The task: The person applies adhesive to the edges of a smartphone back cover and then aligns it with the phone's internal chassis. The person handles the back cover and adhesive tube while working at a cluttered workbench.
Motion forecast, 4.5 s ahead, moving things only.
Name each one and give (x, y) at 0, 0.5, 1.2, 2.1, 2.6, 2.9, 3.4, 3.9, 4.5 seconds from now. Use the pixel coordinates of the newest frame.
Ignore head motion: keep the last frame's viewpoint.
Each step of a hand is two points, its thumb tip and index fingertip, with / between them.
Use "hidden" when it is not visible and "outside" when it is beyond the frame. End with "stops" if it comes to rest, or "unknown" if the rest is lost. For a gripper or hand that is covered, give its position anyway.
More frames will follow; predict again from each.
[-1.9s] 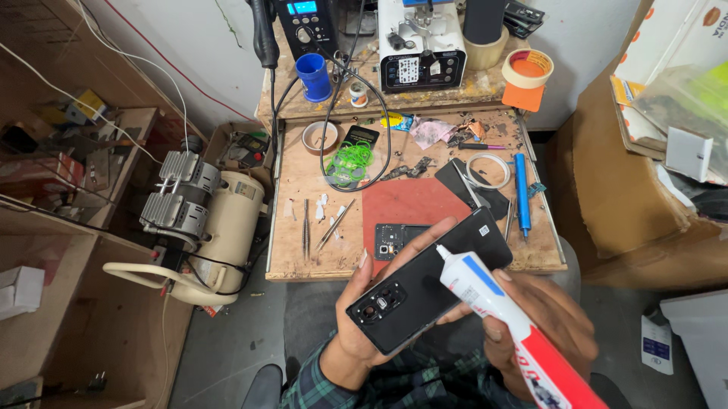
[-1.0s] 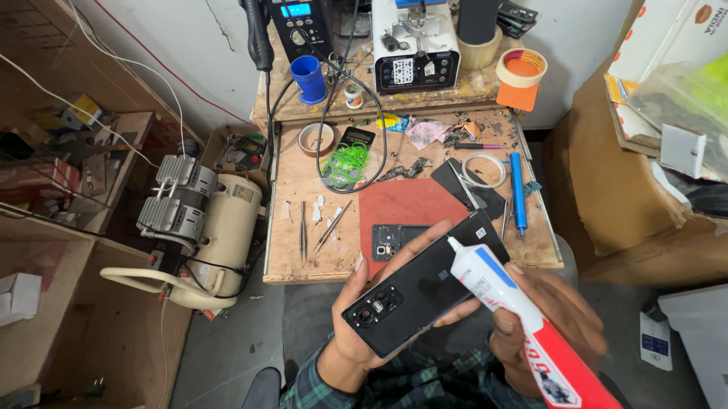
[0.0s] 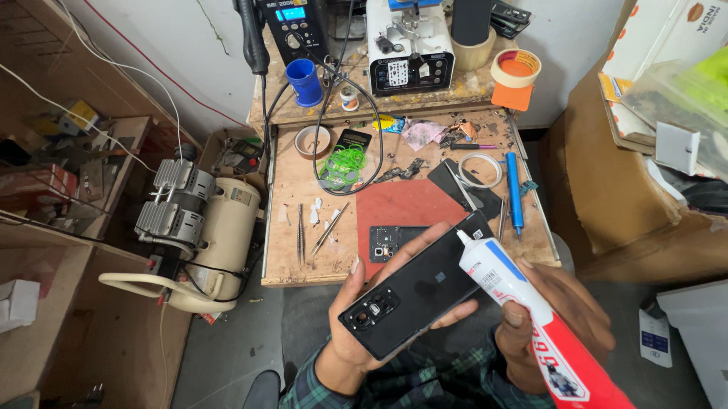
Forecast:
red and white adhesive tube: (539, 315) (546, 313) (555, 310) (564, 259) (523, 349) (484, 357) (474, 365) (467, 362) (468, 362)
left hand: (349, 260)/(444, 230) (349, 262)/(445, 232) (348, 260)/(446, 233) (353, 234)/(431, 205) (364, 294)/(440, 227) (371, 311)/(451, 238) (374, 315)/(455, 242) stops
right hand: (517, 301)/(529, 274) (523, 301)/(534, 271) (533, 297)/(529, 263) (579, 260)/(526, 225) (492, 367)/(477, 296) (458, 367)/(447, 303) (449, 372)/(448, 311) (445, 379)/(453, 313) (447, 372)/(461, 310)

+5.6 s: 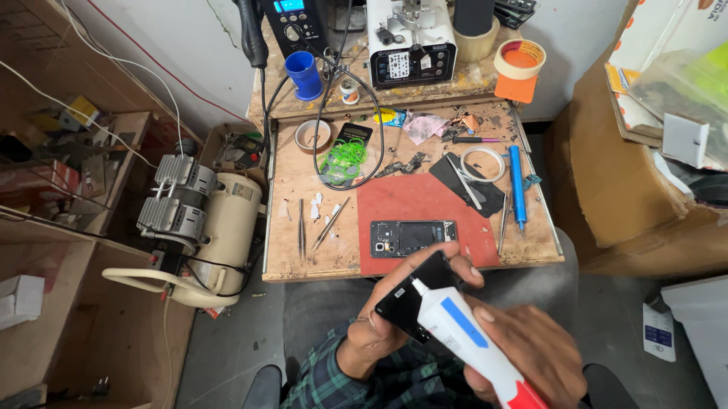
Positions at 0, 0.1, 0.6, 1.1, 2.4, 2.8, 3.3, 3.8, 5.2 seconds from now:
black phone back cover: (409, 298) (410, 299) (411, 302) (415, 303) (389, 284) (417, 302) (417, 281) (411, 256) (416, 258)
red and white adhesive tube: (481, 352) (486, 347) (492, 347) (504, 346) (531, 229) (515, 238) (510, 244) (472, 334) (462, 336)
left hand: (375, 318)/(456, 245) (373, 321)/(456, 246) (372, 322)/(456, 250) (374, 322)/(458, 252) (333, 329)/(356, 220) (298, 298)/(391, 216) (394, 246)/(451, 242) (384, 234)/(429, 238) (385, 228)/(437, 235)
right hand: (466, 359)/(487, 307) (471, 351)/(491, 303) (480, 353)/(503, 304) (486, 350)/(506, 301) (509, 245)/(500, 181) (453, 268)/(487, 189) (450, 253)/(494, 196) (429, 338)/(435, 294) (413, 333)/(423, 294)

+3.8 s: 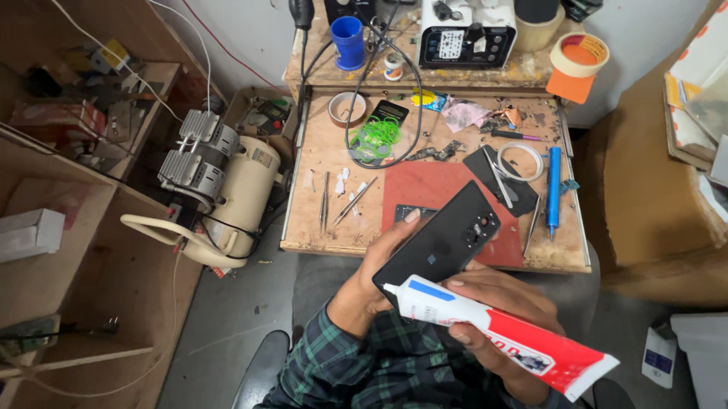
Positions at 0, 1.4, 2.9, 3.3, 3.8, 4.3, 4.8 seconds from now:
black phone back cover: (437, 244) (442, 247) (445, 254) (445, 255) (445, 256) (447, 259) (443, 266)
red and white adhesive tube: (498, 331) (489, 331) (484, 331) (489, 329) (491, 329) (507, 327) (519, 322)
left hand: (412, 218)/(458, 229) (415, 212)/(467, 227) (414, 222)/(466, 226) (414, 223)/(470, 228) (414, 225)/(470, 228) (413, 226)/(473, 232) (409, 226)/(478, 235)
right hand: (452, 328)/(463, 285) (436, 320)/(452, 283) (448, 318)/(467, 283) (458, 312)/(478, 282) (460, 313)/(480, 284) (469, 309)/(490, 280) (481, 305)/(503, 277)

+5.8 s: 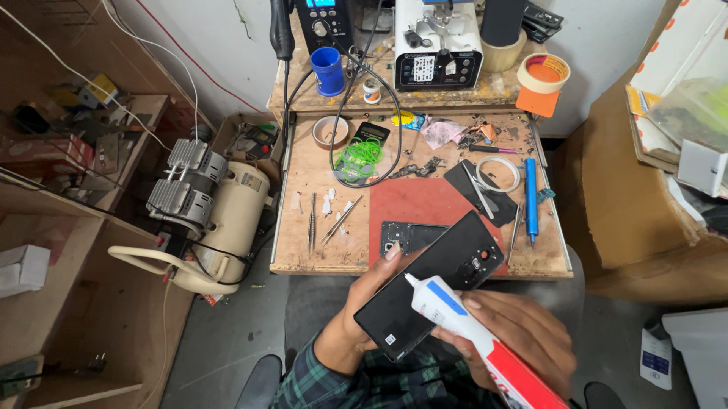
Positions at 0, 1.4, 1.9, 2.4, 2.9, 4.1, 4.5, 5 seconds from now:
black phone back cover: (429, 277) (430, 291) (429, 293) (429, 295) stops
red and white adhesive tube: (483, 339) (521, 334) (528, 331) (547, 327) (555, 325) (570, 318) stops
left hand: (393, 249)/(454, 251) (395, 251)/(458, 256) (394, 252)/(460, 258) (392, 254)/(463, 259) (393, 251)/(467, 255) (392, 253)/(471, 258) stops
right hand: (457, 327)/(477, 295) (488, 313)/(509, 288) (494, 310)/(514, 288) (504, 302)/(524, 279) (515, 298)/(534, 281) (534, 287)/(549, 274) (533, 290)/(544, 279) (537, 293)/(532, 275)

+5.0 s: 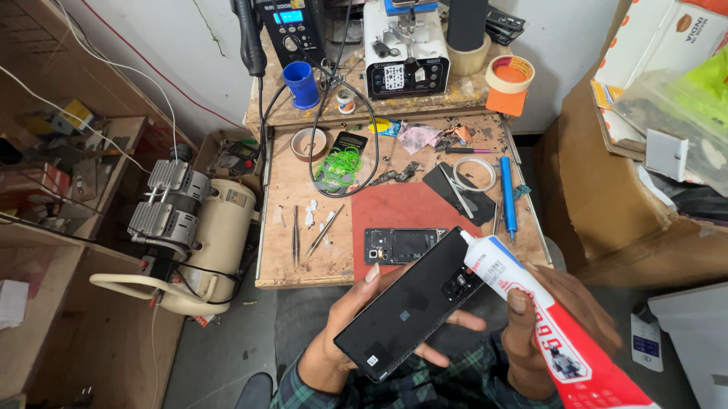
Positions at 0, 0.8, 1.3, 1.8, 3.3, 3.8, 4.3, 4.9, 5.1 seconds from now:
black phone back cover: (411, 303) (403, 296) (386, 296) (158, 159) (273, 218) (285, 205) (344, 216) (338, 224) (340, 225)
red and white adhesive tube: (545, 311) (589, 346) (603, 311) (413, 196) (378, 196) stops
small white tube cap: (331, 217) (331, 217) (331, 217) (331, 217) hidden hidden (439, 194) (422, 199) (422, 198)
left hand: (370, 263)/(448, 261) (350, 284)/(441, 248) (315, 285)/(421, 236) (133, 209)/(158, 113) (253, 225)/(276, 175) (263, 209)/(292, 167) (333, 216)/(354, 190) (328, 223)/(349, 196) (329, 223)/(351, 198)
right hand: (517, 288)/(512, 271) (617, 380)/(541, 319) (642, 308)/(573, 283) (405, 200)/(405, 181) (349, 212)/(333, 199) (323, 209)/(311, 198) (444, 197)/(442, 180) (429, 202)/(430, 199) (430, 202)/(432, 200)

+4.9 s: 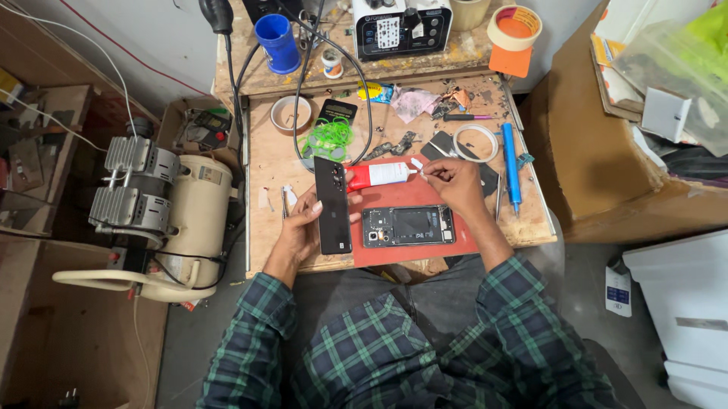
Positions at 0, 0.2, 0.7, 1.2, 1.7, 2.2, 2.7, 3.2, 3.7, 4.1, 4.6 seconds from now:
black phone back cover: (332, 206) (333, 206) (325, 205) (328, 208) (327, 208) (329, 210) (329, 209) (331, 209) (319, 203) (315, 199) (322, 224)
red and white adhesive tube: (374, 175) (374, 175) (374, 175) (374, 175) (374, 175) (374, 175) (374, 175) (377, 174) (396, 155) (439, 123) (448, 123)
left hand: (322, 206)/(341, 173) (323, 206)/(343, 175) (311, 204)/(337, 180) (316, 204)/(338, 186) (312, 205)/(338, 181) (318, 208)/(338, 187) (319, 206)/(339, 187) (322, 207)/(340, 188) (305, 211)/(331, 174) (309, 226)/(315, 150) (325, 272)/(322, 154)
right hand: (424, 174)/(426, 171) (426, 174)/(428, 172) (422, 174)/(424, 169) (422, 174)/(422, 169) (422, 175)/(422, 168) (412, 172)/(409, 164) (419, 172)/(416, 167) (417, 172)/(414, 168) (437, 153)/(436, 149) (483, 140)/(482, 133) (395, 214)/(347, 244)

